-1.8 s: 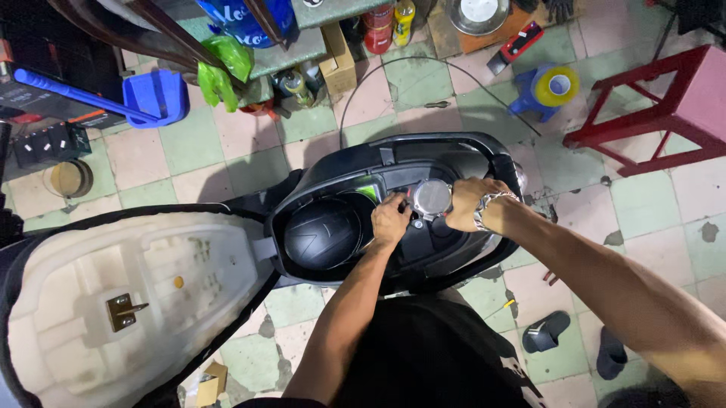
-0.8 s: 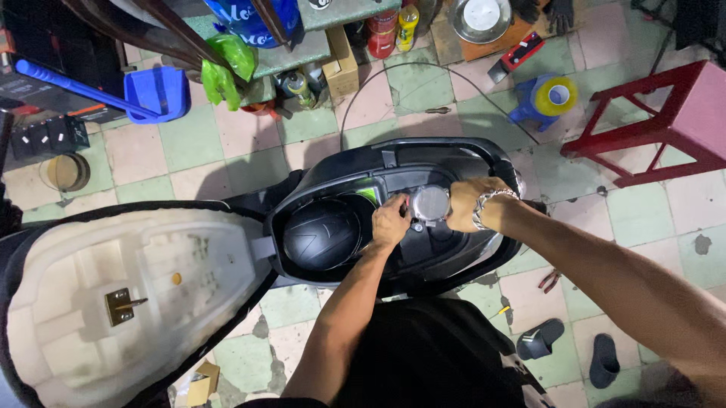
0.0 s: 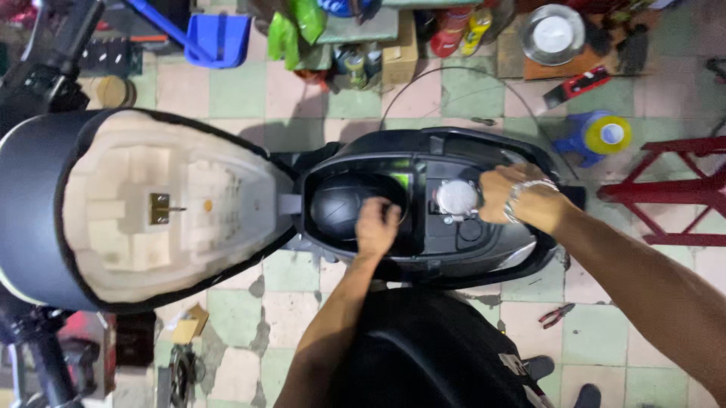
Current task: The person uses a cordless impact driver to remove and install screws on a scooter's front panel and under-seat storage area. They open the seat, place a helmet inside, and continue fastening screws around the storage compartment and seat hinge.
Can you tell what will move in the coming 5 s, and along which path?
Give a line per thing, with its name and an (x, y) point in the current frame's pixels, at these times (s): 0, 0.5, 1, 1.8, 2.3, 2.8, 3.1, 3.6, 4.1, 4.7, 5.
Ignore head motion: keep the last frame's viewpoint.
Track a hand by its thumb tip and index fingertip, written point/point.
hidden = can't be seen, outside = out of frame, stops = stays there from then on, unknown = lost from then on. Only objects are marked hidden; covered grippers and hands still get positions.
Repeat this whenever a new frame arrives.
grey and red cordless impact driver: (458, 197) (430, 279) (418, 290) (417, 297) (498, 326) (448, 311) (393, 277) (401, 269) (413, 240) (399, 233) (397, 227)
black helmet: (346, 209) (358, 210) (362, 224) (373, 225) (441, 210) (469, 214) (456, 195) stops
left hand: (396, 206)/(386, 201) (342, 188)/(325, 177) (363, 184)/(347, 168) (365, 197)/(348, 205) (379, 190)/(394, 194) (418, 196)/(414, 210) (340, 221)/(332, 208) (344, 214)/(345, 216) (339, 199)/(347, 198) (334, 191)/(344, 188) (330, 188)/(340, 184)
right hand: (486, 208)/(496, 196) (424, 304)/(436, 300) (402, 308)/(415, 308) (422, 323)/(447, 292) (505, 343)/(532, 317) (460, 327)/(474, 292) (401, 306)/(415, 298) (397, 295)/(416, 287) (415, 267)/(424, 265) (401, 257)/(408, 253) (397, 253)/(402, 251)

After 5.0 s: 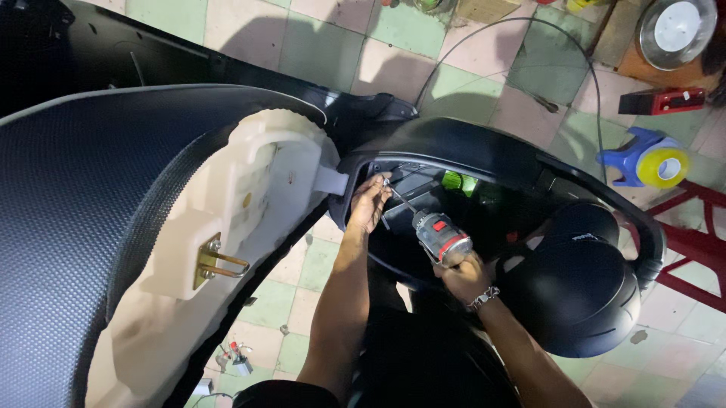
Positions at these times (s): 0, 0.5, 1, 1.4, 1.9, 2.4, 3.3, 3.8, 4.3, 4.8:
grey and red cordless impact driver: (444, 238) (389, 231) (394, 223) (399, 201) (417, 166) (408, 158) (419, 149) (422, 152) (413, 154) (403, 157)
left hand: (380, 172)/(392, 168) (375, 157)/(391, 170) (391, 158)/(386, 163) (383, 186)/(379, 184) (364, 217)/(349, 228) (366, 214)/(355, 223) (366, 211)/(356, 221) stops
right hand: (438, 269)/(441, 266) (410, 247)/(412, 219) (409, 244)/(417, 221) (412, 220)/(421, 215) (411, 192)/(429, 182) (408, 184)/(425, 173) (419, 181)/(430, 176) (421, 184)/(437, 171) (418, 182)/(433, 167) (413, 182)/(427, 168)

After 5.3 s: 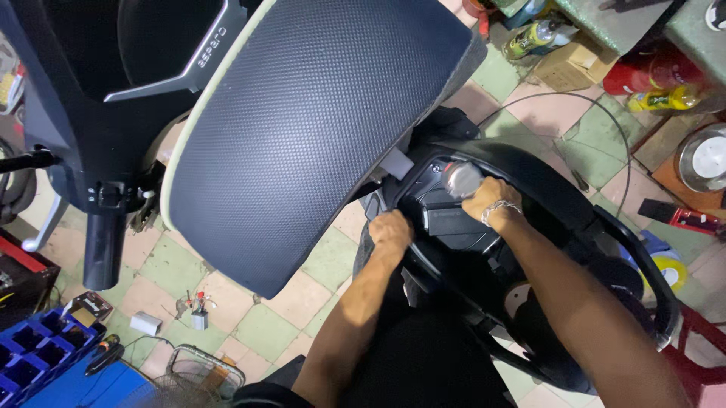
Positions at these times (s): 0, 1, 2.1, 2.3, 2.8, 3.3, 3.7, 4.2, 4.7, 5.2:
grey and red cordless impact driver: (463, 180) (503, 243) (471, 256) (476, 243) (462, 223) (442, 233) (443, 234) (432, 228) stops
left hand: (405, 223)/(397, 222) (421, 184)/(426, 181) (415, 188)/(430, 187) (416, 185)/(426, 191) (414, 191)/(410, 187) (433, 195)/(426, 193) (436, 198)/(428, 195) (433, 204)/(424, 200) (431, 204)/(421, 200) (438, 265)/(435, 250)
right hand: (467, 201)/(479, 195) (509, 251)/(514, 237) (490, 255)/(484, 235) (497, 245)/(487, 224) (484, 226)/(473, 208) (461, 231)/(456, 216) (460, 231)/(458, 217) (455, 232)/(458, 225) (446, 233)/(453, 229) (447, 232)/(454, 225)

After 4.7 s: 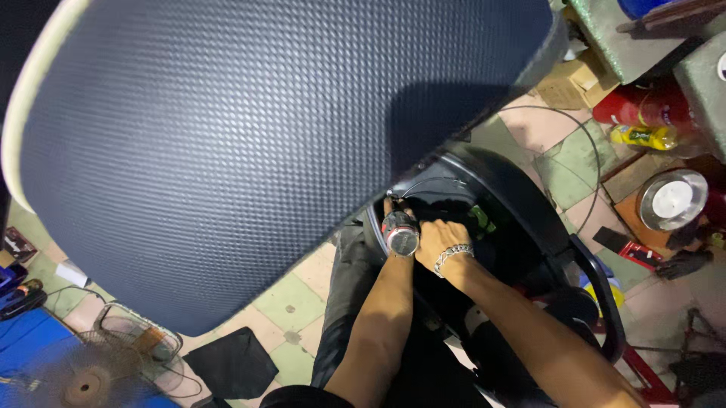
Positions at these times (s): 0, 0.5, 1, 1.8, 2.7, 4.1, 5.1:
grey and red cordless impact driver: (400, 233) (400, 228) (396, 231) (404, 263) outside (466, 285) (364, 342)
black helmet: (531, 351) (531, 351) (531, 351) (531, 351) (525, 347) (443, 248) hidden
dark scooter seat with cream underside: (250, 142) (250, 142) (250, 142) (250, 142) (250, 142) (250, 142) (494, 321)
left hand: (409, 204)/(399, 197) (404, 270)/(404, 253) (401, 244)/(387, 222) (379, 253)/(380, 229) (544, 307)/(505, 290) (420, 268)/(436, 229) (442, 319)/(487, 342)
right hand: (419, 238)/(427, 235) (421, 237)/(428, 230) (416, 239)/(423, 236) (423, 287)/(429, 276) (490, 400)/(503, 396) (439, 274)/(443, 268) (362, 366)/(368, 351)

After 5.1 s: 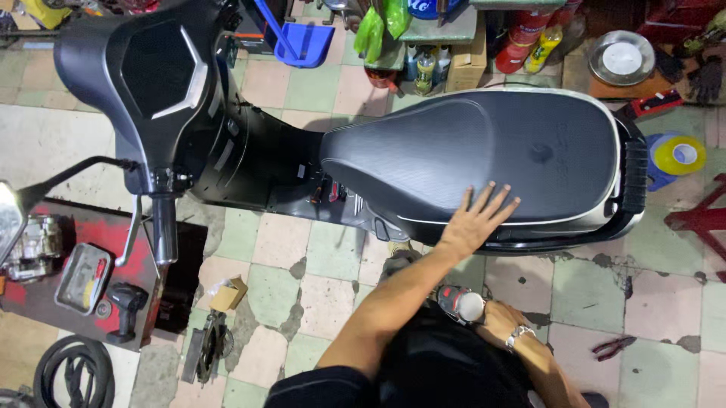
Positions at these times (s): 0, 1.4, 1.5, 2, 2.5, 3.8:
grey and red cordless impact driver: (463, 305) (558, 262) (540, 293) (583, 392) (604, 363) (408, 173)
left hand: (484, 220)/(518, 196) (338, 256)/(337, 258) (359, 237)/(349, 244) (615, 179)/(588, 179) (591, 222)/(591, 210) (253, 111)/(259, 114)
right hand: (478, 325)/(476, 312) (530, 251)/(534, 234) (505, 277)/(515, 265) (546, 369)/(559, 370) (563, 341)/(571, 330) (380, 191)/(379, 182)

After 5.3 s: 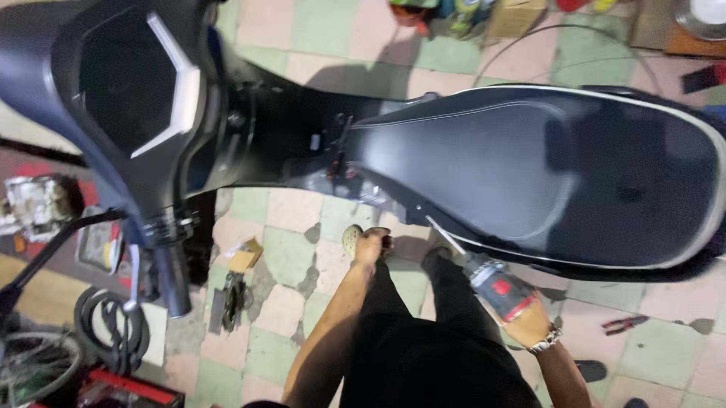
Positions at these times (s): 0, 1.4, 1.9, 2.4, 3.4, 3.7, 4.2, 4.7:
grey and red cordless impact driver: (501, 290) (369, 213) (351, 202) (342, 192) (342, 190) (345, 191) (344, 191) (339, 195)
left hand: (387, 227)/(393, 227) (298, 178)/(305, 177) (294, 180)/(303, 178) (293, 176)/(284, 167) (281, 182)/(279, 167) (247, 173)/(251, 153) (248, 175)/(251, 156) (271, 184)/(271, 181)
right hand: (486, 300)/(488, 292) (353, 229)/(352, 219) (341, 217)/(337, 213) (334, 206)/(329, 204) (335, 206)/(330, 204) (337, 208)/(332, 205) (336, 208)/(332, 206) (332, 214)/(327, 207)

